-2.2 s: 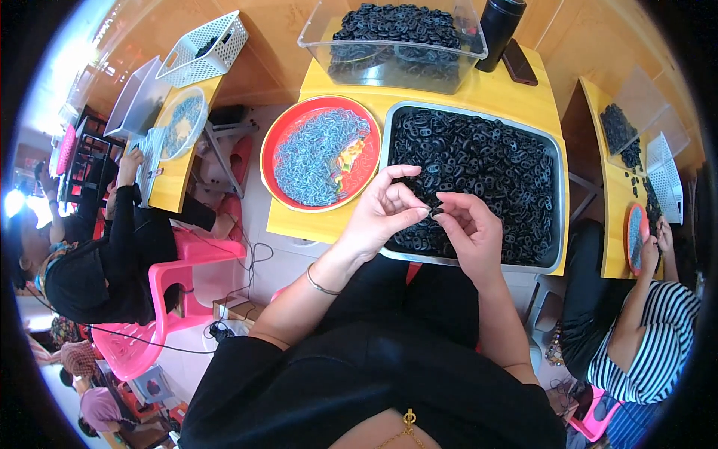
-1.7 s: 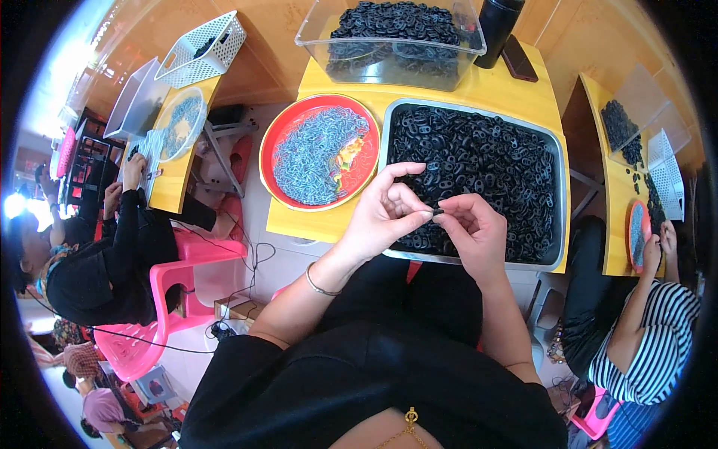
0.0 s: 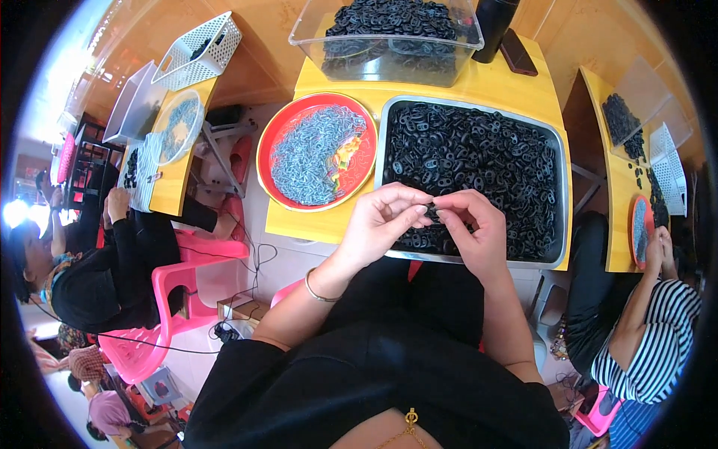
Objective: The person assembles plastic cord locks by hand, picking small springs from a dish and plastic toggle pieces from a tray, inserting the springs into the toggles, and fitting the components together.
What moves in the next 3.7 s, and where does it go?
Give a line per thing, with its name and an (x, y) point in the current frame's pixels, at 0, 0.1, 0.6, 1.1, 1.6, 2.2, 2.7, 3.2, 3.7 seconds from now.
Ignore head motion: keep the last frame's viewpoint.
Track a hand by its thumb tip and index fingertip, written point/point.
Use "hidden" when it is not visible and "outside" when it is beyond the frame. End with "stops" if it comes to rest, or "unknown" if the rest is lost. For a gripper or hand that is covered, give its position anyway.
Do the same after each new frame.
black plastic cord lock: (432, 212) (433, 213) (435, 219) (436, 218) (435, 210) (436, 216) (438, 208) (463, 193) (433, 217)
left hand: (423, 205)/(430, 195) (423, 207)/(431, 196) (429, 210)/(429, 190) (428, 212)/(431, 198) (426, 208)/(428, 198) (429, 210)/(430, 197) (432, 206)/(431, 187) (423, 224)/(430, 210) (424, 219)/(426, 214)
right hand: (447, 210)/(441, 197) (449, 209)/(444, 197) (446, 211)/(447, 204) (444, 210)/(449, 210) (451, 208)/(448, 201) (447, 211)/(448, 208) (451, 208)/(449, 198) (470, 193)/(468, 178) (457, 204)/(448, 196)

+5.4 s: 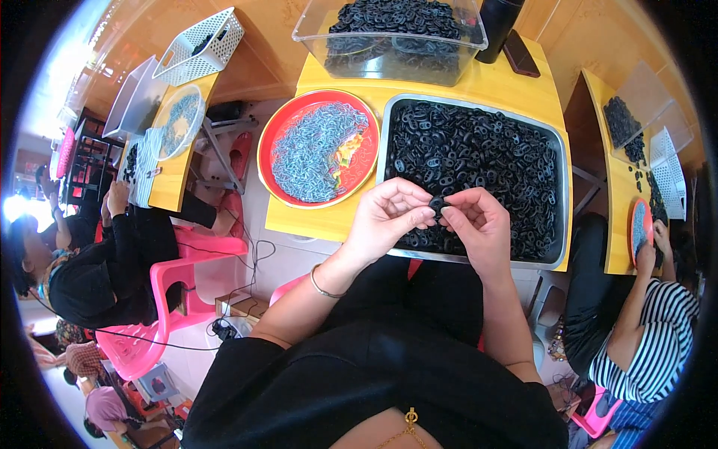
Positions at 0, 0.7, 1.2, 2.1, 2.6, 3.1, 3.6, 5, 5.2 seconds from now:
black plastic cord lock: (438, 207) (440, 211) (440, 223) (436, 223) (443, 171) hidden hidden hidden hidden
left hand: (430, 209)/(429, 194) (432, 213)/(433, 203) (433, 212)/(431, 191) (430, 213)/(422, 193) (438, 161)/(429, 145) (371, 103)/(371, 100) (364, 139)/(370, 133) (391, 205)/(395, 195) (407, 207)/(412, 197)
right hand: (449, 208)/(452, 198) (449, 211)/(452, 203) (438, 232)/(440, 206) (433, 235)/(437, 208) (444, 217)/(452, 182) (449, 210)/(441, 196) (446, 215)/(438, 205) (427, 209)/(418, 198) (435, 205)/(425, 187)

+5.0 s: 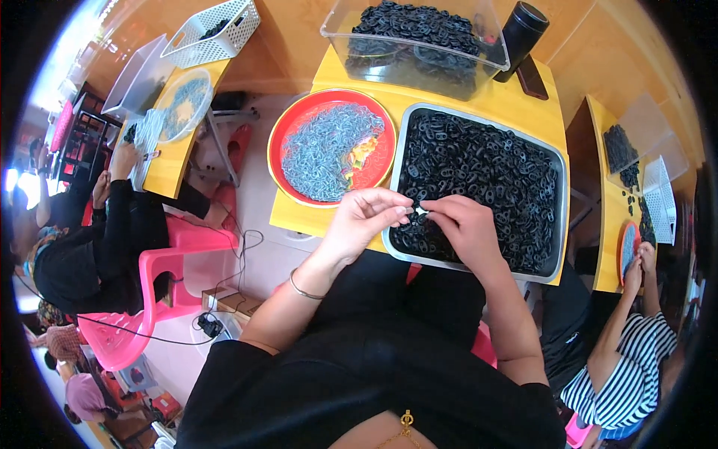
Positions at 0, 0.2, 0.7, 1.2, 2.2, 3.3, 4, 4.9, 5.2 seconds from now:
black plastic cord lock: (417, 211) (431, 212) (438, 218) (440, 220) (443, 219) (448, 211) (446, 217) (447, 222) (443, 225)
left hand: (405, 208)/(410, 200) (421, 212)/(427, 203) (431, 217)/(431, 201) (433, 220)/(437, 201) (436, 220)/(438, 215) (440, 208)/(450, 198) (436, 216)/(440, 202) (439, 221)/(446, 210) (436, 220)/(440, 208)
right hand: (437, 216)/(430, 205) (448, 212)/(440, 195) (446, 221)/(448, 211) (449, 223)/(450, 213) (453, 218)/(450, 208) (461, 216)/(461, 203) (454, 222)/(457, 210) (451, 227)/(464, 223) (446, 232)/(454, 207)

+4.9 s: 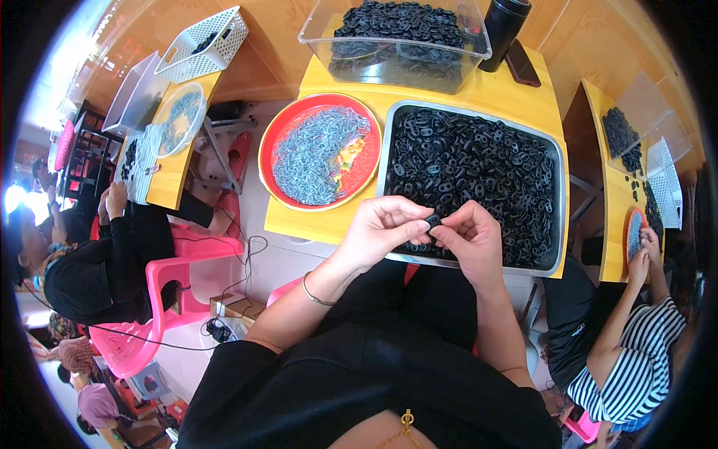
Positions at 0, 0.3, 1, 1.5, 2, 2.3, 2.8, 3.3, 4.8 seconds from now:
black plastic cord lock: (433, 222) (428, 226) (421, 236) (418, 235) (420, 234) (419, 235) (418, 239) (418, 240) hidden
left hand: (424, 221)/(431, 210) (421, 221)/(425, 208) (418, 230)/(416, 206) (415, 226)/(413, 203) (414, 226)/(415, 201) (414, 228)/(416, 204) (413, 231)/(419, 204) (413, 233)/(420, 203) (372, 121)/(372, 117)
right hand: (438, 227)/(450, 222) (432, 233)/(439, 207) (420, 245)/(424, 224) (420, 243)/(422, 222) (420, 244)/(421, 219) (419, 246)/(419, 219) (420, 246)/(420, 224) (421, 248)/(420, 225) (438, 222)/(436, 208)

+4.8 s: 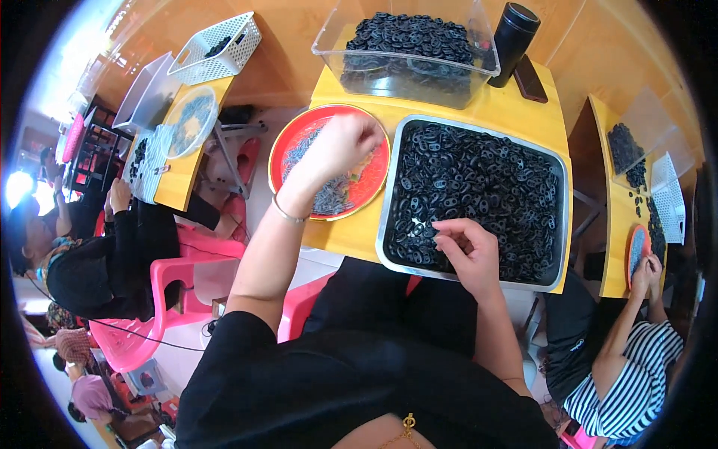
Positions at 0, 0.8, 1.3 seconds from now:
small metal spring: hidden (368, 160) (357, 174)
left hand: (381, 134)/(381, 130) (372, 169)/(371, 168) (353, 171)/(355, 170)
right hand: (443, 236)/(441, 222) (420, 221)/(418, 209) (366, 176)/(369, 170)

